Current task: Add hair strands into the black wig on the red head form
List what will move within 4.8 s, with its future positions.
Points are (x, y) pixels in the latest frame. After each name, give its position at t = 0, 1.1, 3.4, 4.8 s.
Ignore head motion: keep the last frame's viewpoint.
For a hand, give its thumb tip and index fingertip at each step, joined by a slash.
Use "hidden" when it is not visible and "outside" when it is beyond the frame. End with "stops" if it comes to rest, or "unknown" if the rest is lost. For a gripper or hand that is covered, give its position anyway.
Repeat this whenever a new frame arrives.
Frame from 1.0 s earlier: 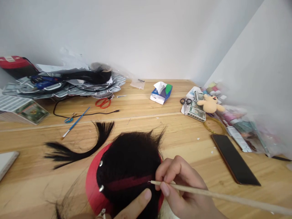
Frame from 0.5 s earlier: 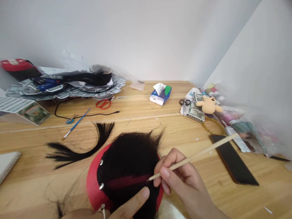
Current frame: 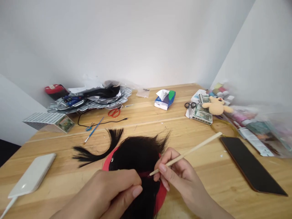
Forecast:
wooden-handled ventilating needle: (186, 154) (184, 150) (198, 167) (198, 173)
right hand: (159, 163)/(161, 171) (163, 158)/(160, 165) (165, 169)/(163, 180) (162, 174)/(160, 184)

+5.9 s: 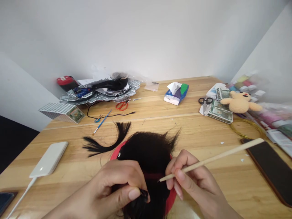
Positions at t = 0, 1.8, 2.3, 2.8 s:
wooden-handled ventilating needle: (211, 160) (252, 193) (207, 188) (183, 185)
small folded bunch of black hair strands: (141, 196) hidden (103, 181) (127, 170)
right hand: (176, 168)/(175, 181) (214, 178)/(213, 185) unknown

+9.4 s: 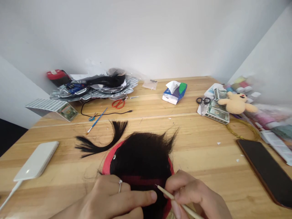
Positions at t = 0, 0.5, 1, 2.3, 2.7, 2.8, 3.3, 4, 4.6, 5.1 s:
wooden-handled ventilating needle: (185, 207) (181, 208) (177, 208) hidden (228, 180) (228, 178) (222, 172) (213, 167) (200, 161) (201, 162)

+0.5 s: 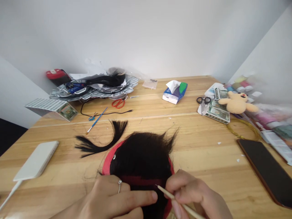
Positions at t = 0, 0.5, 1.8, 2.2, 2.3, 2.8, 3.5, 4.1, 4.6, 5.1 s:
wooden-handled ventilating needle: (181, 208) (177, 209) hidden (229, 181) (230, 178) (223, 173) (214, 168) (201, 162) (202, 163) (206, 164)

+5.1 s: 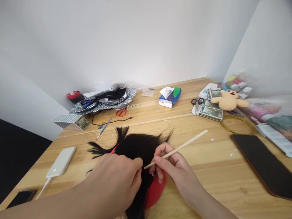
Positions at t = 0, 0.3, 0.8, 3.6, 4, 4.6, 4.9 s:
wooden-handled ventilating needle: (176, 150) (174, 149) (173, 149) (185, 157) (185, 158) (182, 162) (182, 161)
left hand: (133, 166)/(132, 180) (131, 170)/(129, 188) (116, 181)/(119, 199) (110, 175)/(105, 192) (115, 182)/(111, 198) (115, 188)/(108, 196) (113, 189)/(107, 198)
right hand: (152, 151)/(155, 159) (154, 150)/(156, 157) (154, 150)/(156, 158) (156, 160)/(160, 170) (155, 162)/(157, 171) (155, 165)/(155, 170) (155, 165)/(155, 171)

